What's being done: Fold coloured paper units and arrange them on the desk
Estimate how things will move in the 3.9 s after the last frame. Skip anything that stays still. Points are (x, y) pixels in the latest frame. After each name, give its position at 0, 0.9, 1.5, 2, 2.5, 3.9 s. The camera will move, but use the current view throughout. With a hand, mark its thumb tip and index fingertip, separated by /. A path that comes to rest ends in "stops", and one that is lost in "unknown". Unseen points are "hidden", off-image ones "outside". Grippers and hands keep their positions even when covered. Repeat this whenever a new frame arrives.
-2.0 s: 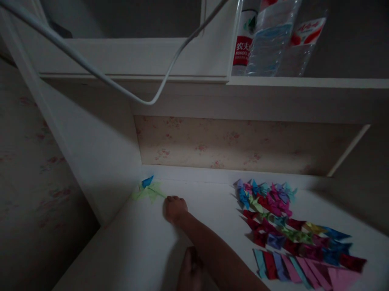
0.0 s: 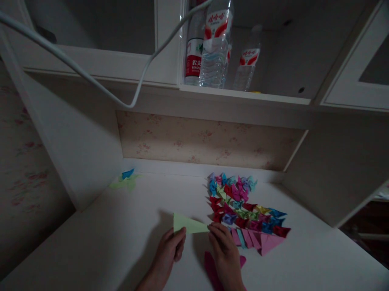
light green folded paper triangle: (187, 225) (189, 230) (201, 231) (210, 232) (217, 233) (280, 248)
left hand: (188, 228)/(183, 240) (191, 234)/(182, 251) (184, 232)/(184, 236) (193, 239)/(192, 248) (197, 240)/(192, 249) (200, 242)/(198, 249)
right hand: (212, 235)/(208, 230) (208, 233)/(205, 230) (211, 234)/(211, 243) (219, 230)/(219, 240) (216, 231)/(215, 240) (285, 249)/(281, 245)

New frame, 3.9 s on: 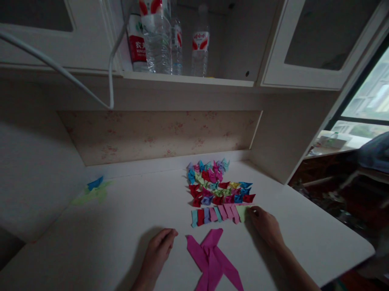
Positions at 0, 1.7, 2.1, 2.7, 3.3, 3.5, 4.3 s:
large light green folded paper star: (92, 195) (92, 193) (94, 192) (106, 188) (165, 217) (169, 222) (170, 228)
left hand: (177, 230)/(179, 236) (108, 197)/(102, 197) (106, 197)/(107, 195) (105, 190)/(108, 192) (157, 237)/(160, 224) (159, 239)/(163, 237) (158, 233)/(156, 216)

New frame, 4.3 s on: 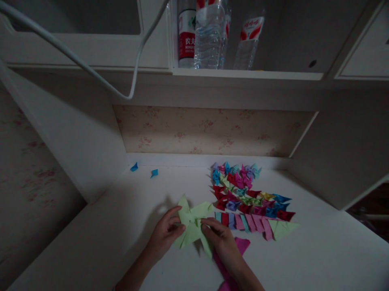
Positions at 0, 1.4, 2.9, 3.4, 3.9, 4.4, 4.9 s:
large light green folded paper star: (194, 223) (233, 255) (257, 265) stops
small blue folded paper unit: (154, 173) (154, 173) (154, 173) (155, 171) (175, 209) (187, 217) (187, 218)
left hand: (185, 226)/(182, 208) (227, 258)/(230, 254) (158, 183)/(160, 182) (157, 180)/(157, 176) (169, 209)/(170, 205) (178, 215)/(178, 214) (182, 220)/(182, 224)
right hand: (203, 226)/(199, 224) (247, 251)/(238, 244) unknown

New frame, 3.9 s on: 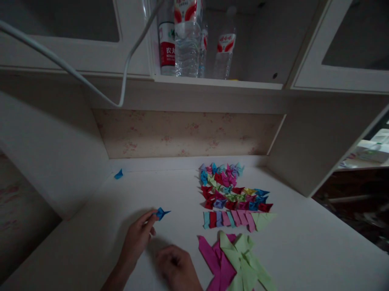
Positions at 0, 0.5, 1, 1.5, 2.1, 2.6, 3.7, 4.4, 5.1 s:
small blue folded paper unit: (162, 213) (174, 220) (175, 221) (174, 221) (173, 223) (176, 223) (193, 227) (259, 200) (279, 195)
left hand: (157, 215)/(158, 211) (166, 220)/(167, 219) (170, 224)/(171, 228) (168, 224)/(170, 228) (167, 221)/(168, 226) (168, 223)/(166, 219) (184, 228)/(183, 223) (244, 196)/(246, 202) (271, 191)/(270, 191)
right hand: (162, 247)/(158, 253) (174, 227)/(172, 220) (182, 220)/(178, 225) (182, 219)/(177, 225) (179, 223)/(177, 228) (182, 222)/(179, 228) (202, 227)/(197, 231) (261, 232)/(253, 231) (258, 234)/(249, 237)

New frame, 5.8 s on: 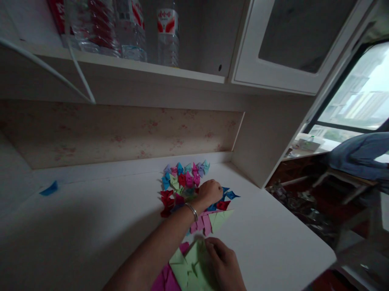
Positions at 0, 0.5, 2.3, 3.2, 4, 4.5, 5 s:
small blue folded paper unit: (50, 189) (50, 189) (30, 205) (106, 261) (169, 217) (236, 203) (230, 201)
left hand: (219, 189)/(219, 191) (122, 241)/(123, 249) (105, 249)/(108, 256) (102, 260)/(100, 269) (113, 263)/(118, 257) (116, 261)/(119, 264) (114, 261)/(118, 264)
right hand: (208, 241)/(202, 246) (206, 247)/(202, 247) (36, 210)/(25, 209) (123, 259)/(109, 259) (181, 223)/(179, 222) (246, 205)/(244, 204) (236, 200)/(236, 199)

